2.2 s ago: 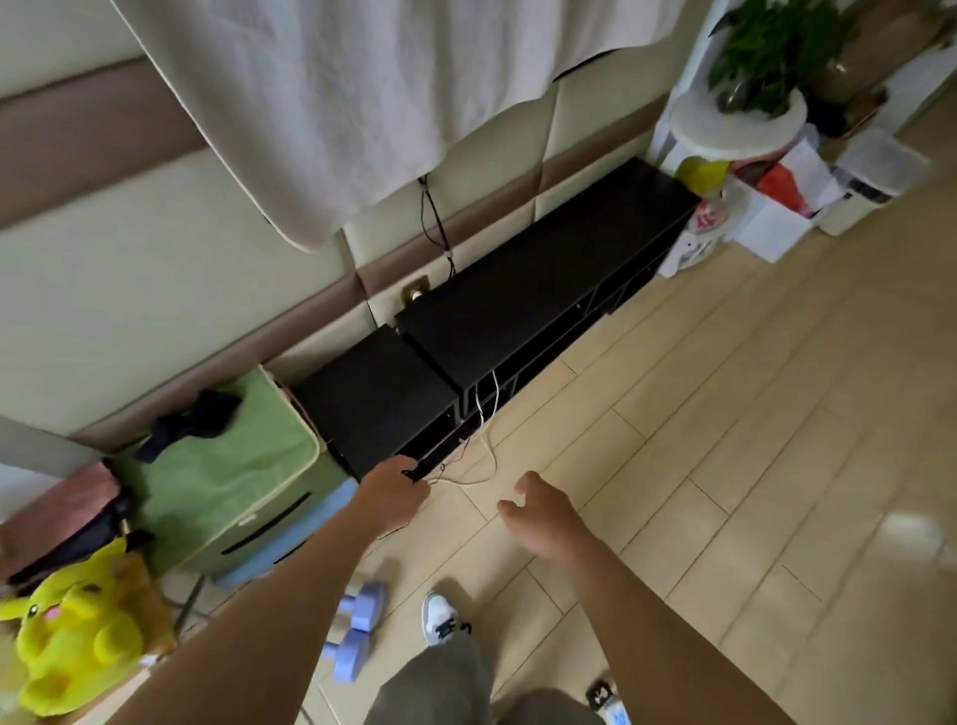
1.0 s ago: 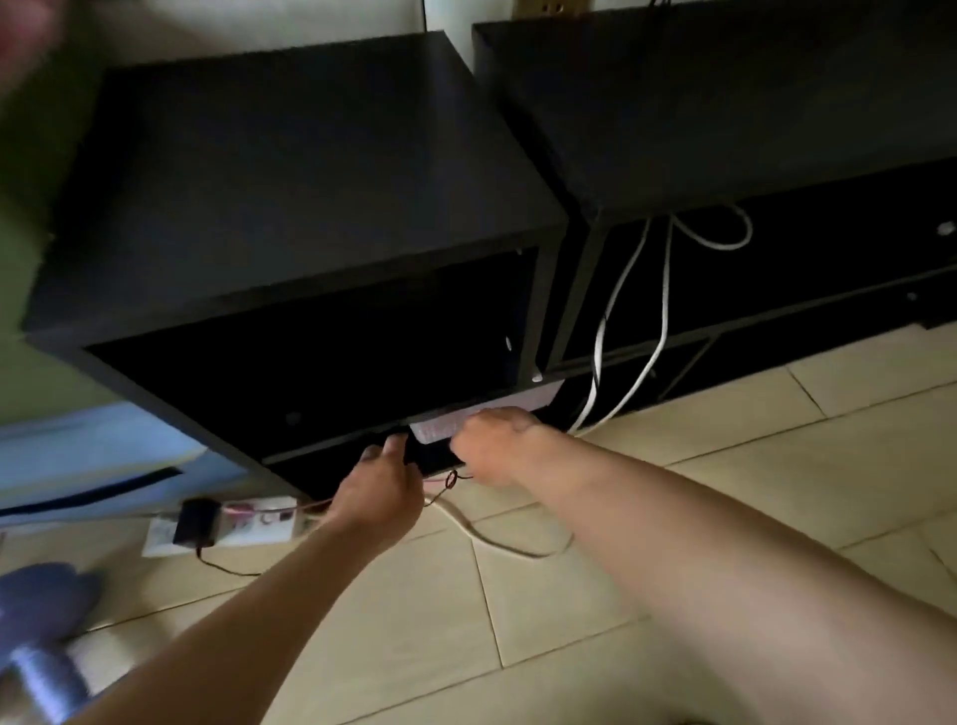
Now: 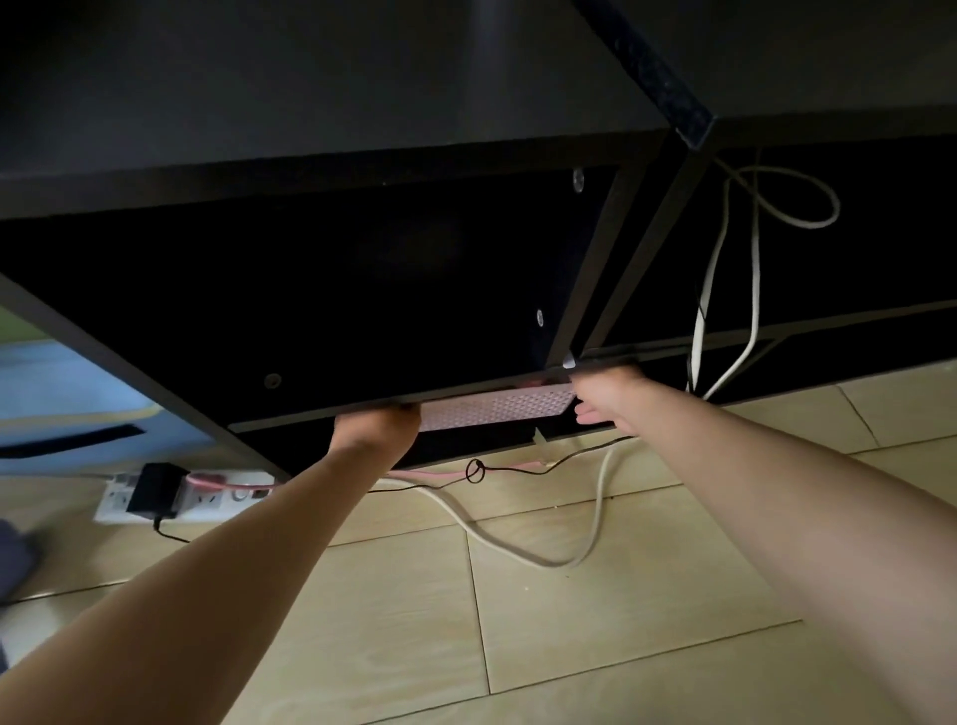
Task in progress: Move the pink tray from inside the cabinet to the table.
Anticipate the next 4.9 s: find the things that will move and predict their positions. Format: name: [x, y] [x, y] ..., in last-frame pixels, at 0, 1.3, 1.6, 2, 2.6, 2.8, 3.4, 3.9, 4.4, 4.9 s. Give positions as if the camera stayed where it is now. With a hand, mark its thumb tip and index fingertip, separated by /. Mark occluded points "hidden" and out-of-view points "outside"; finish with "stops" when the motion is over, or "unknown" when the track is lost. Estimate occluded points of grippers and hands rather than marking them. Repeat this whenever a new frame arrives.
pink plastic tray with lint roller: [493, 408] [440, 459] [444, 470] [437, 483] [443, 512] [433, 536] [341, 569] hidden hidden hidden
left hand: [407, 388]/[402, 381] [358, 501]/[385, 523] [331, 521]/[359, 538] [294, 536]/[317, 535] [289, 557]/[326, 540] [277, 568]/[322, 553] [41, 628]/[61, 609] unknown
right hand: [571, 377]/[570, 387] [560, 388]/[586, 393] [568, 366]/[577, 403] [590, 375]/[592, 420] [529, 478]/[537, 493] [534, 512]/[527, 526] [464, 524]/[448, 547] unknown

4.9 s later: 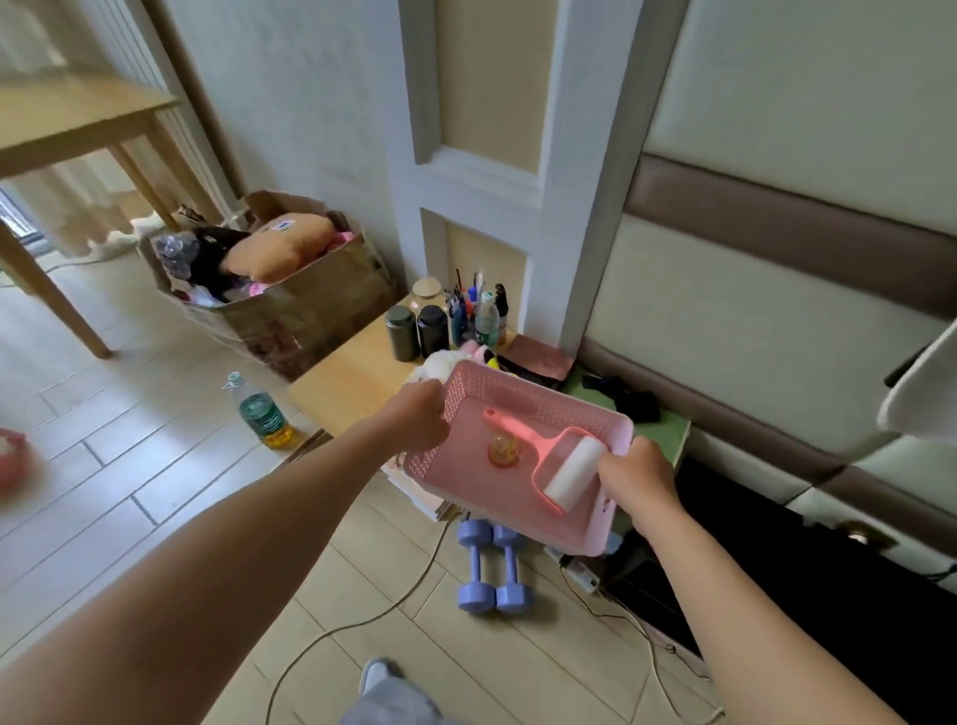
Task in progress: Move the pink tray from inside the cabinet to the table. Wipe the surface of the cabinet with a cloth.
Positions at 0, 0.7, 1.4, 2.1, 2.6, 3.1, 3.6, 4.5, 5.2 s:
pink plastic tray with lint roller: [519, 456] [363, 384] [352, 389] [353, 389] stops
left hand: [441, 417]/[442, 414] [279, 334]/[287, 329] [308, 343]/[317, 338] [317, 346]/[318, 330] [335, 282]/[335, 270] [473, 267]/[480, 252] [629, 383]/[659, 359] [551, 391]/[557, 378] [482, 329]/[484, 318]
right hand: [603, 458]/[611, 456] [414, 368]/[418, 367] [368, 374]/[367, 371] [379, 374]/[392, 379] [395, 316]/[411, 321] [541, 313]/[561, 313] [657, 503]/[705, 512] [694, 539]/[729, 520] [571, 404]/[586, 396]

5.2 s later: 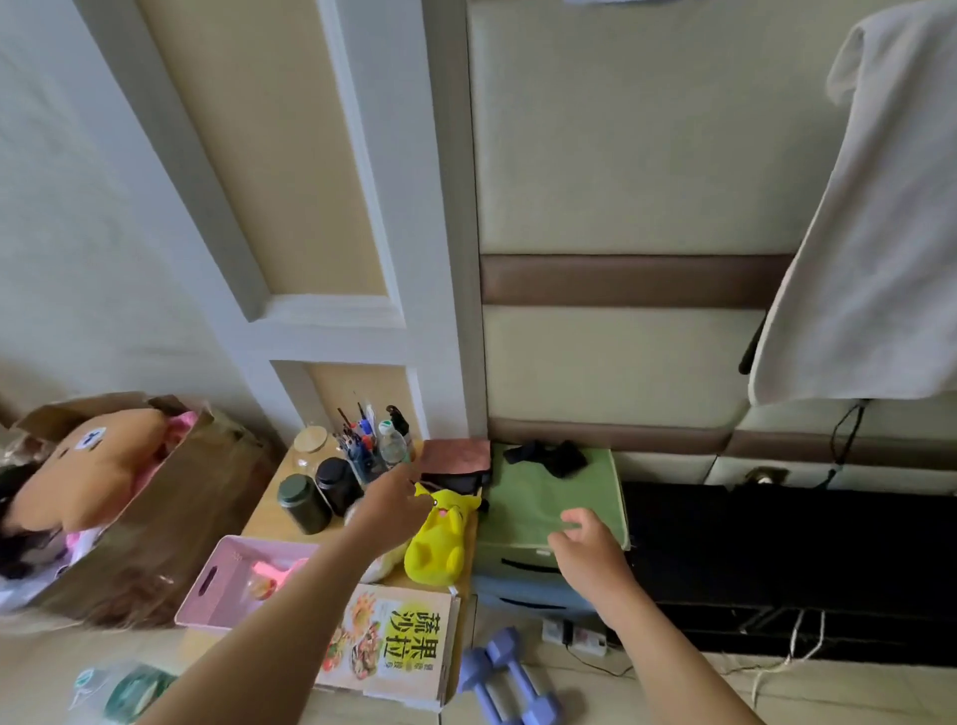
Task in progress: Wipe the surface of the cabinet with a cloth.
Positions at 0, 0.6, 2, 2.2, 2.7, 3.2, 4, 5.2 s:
pink and black cloth: [455, 463] [455, 463] [523, 455] [567, 469] [671, 522] [717, 559] [710, 558] [726, 570]
left hand: [427, 496]/[421, 479] [460, 463]/[458, 450] [490, 444]/[478, 446] [539, 460]/[542, 471] [639, 507]/[633, 514] [682, 548]/[679, 544] [711, 575]/[695, 556] [723, 576]/[711, 548]
right hand: [554, 534]/[557, 513] [495, 491]/[498, 488] [523, 457]/[528, 433] [565, 467]/[563, 446] [689, 525]/[686, 502] [744, 557]/[745, 550] [711, 576]/[713, 557] [732, 577]/[722, 549]

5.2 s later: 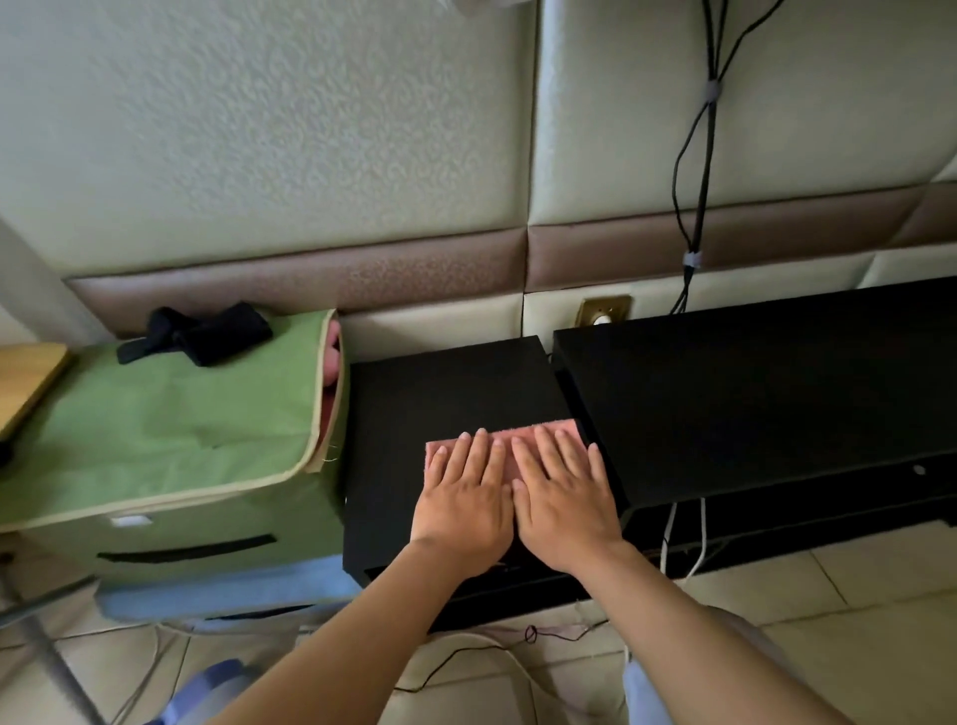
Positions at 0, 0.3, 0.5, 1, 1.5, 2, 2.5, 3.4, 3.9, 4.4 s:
pink and black cloth: [505, 463] [505, 456] [500, 418] [492, 368] [486, 371] [461, 446] [449, 527] [411, 543] [411, 505] [412, 453]
left hand: [511, 480]/[496, 434] [508, 458]/[498, 416] [503, 415]/[494, 380] [488, 351]/[483, 326] [483, 353]/[477, 327] [461, 440]/[452, 401] [452, 578]/[444, 502] [392, 536]/[387, 506] [405, 540]/[400, 486] [403, 437]/[393, 401]
right hand: [520, 477]/[516, 431] [516, 451]/[514, 412] [509, 410]/[509, 374] [495, 348]/[496, 324] [491, 349]/[493, 325] [468, 433]/[467, 395] [467, 553]/[457, 486] [430, 546]/[433, 521] [412, 513]/[417, 463] [414, 428]/[414, 395]

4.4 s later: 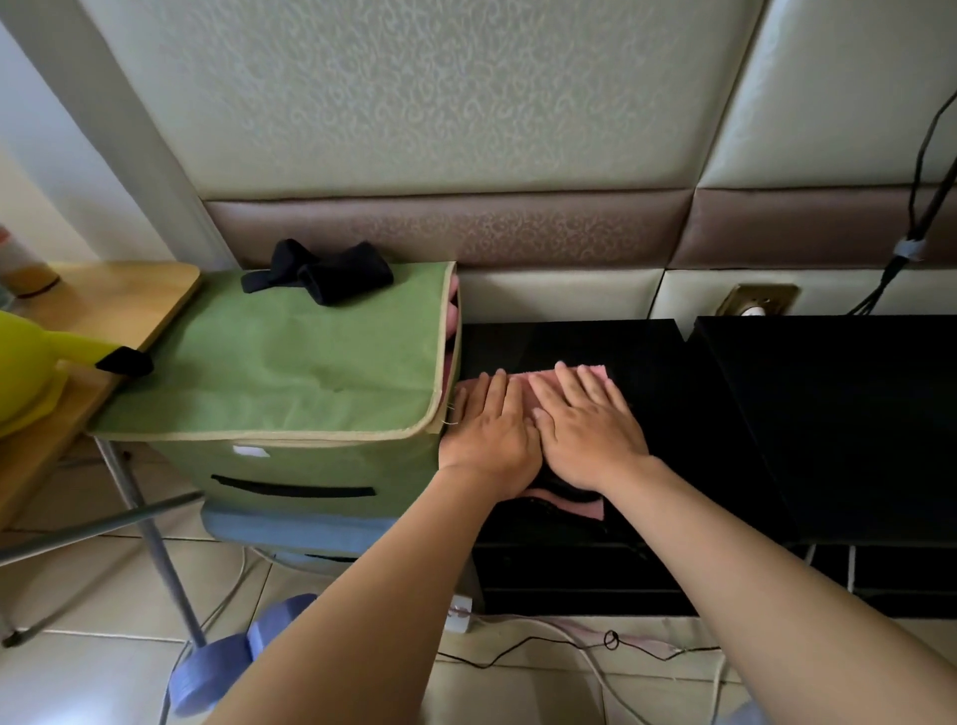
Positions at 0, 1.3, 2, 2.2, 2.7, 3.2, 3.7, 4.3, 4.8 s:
pink and black cloth: [531, 431] [536, 365] [541, 416] [546, 456] [539, 526] [489, 698] outside outside outside
left hand: [526, 412]/[514, 371] [525, 324]/[513, 311] [536, 408]/[520, 369] [543, 450]/[525, 404] [525, 572]/[531, 504] [493, 705]/[472, 661] outside/[465, 705] [477, 707]/[488, 670] [529, 710]/[516, 702]
right hand: [539, 404]/[537, 367] [537, 315]/[533, 313] [549, 395]/[543, 359] [554, 435]/[547, 392] [555, 558]/[545, 516] [501, 694]/[500, 664] outside [455, 662]/[475, 643] [425, 502]/[444, 439]

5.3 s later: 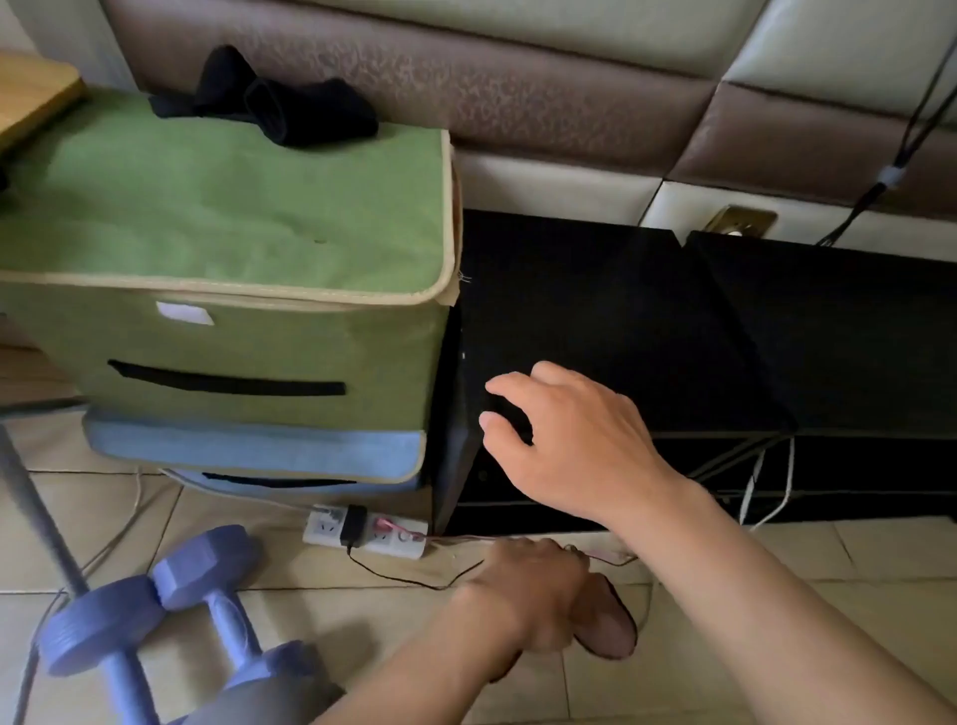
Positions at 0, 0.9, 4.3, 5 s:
pink and black cloth: [595, 616] [599, 516] [537, 401] [522, 456]
left hand: [550, 606]/[565, 576] [580, 525]/[580, 508] [542, 376]/[529, 349] [527, 437]/[527, 398]
right hand: [480, 406]/[480, 371] [647, 514]/[654, 502] [544, 364]/[547, 347] [538, 441]/[542, 397]

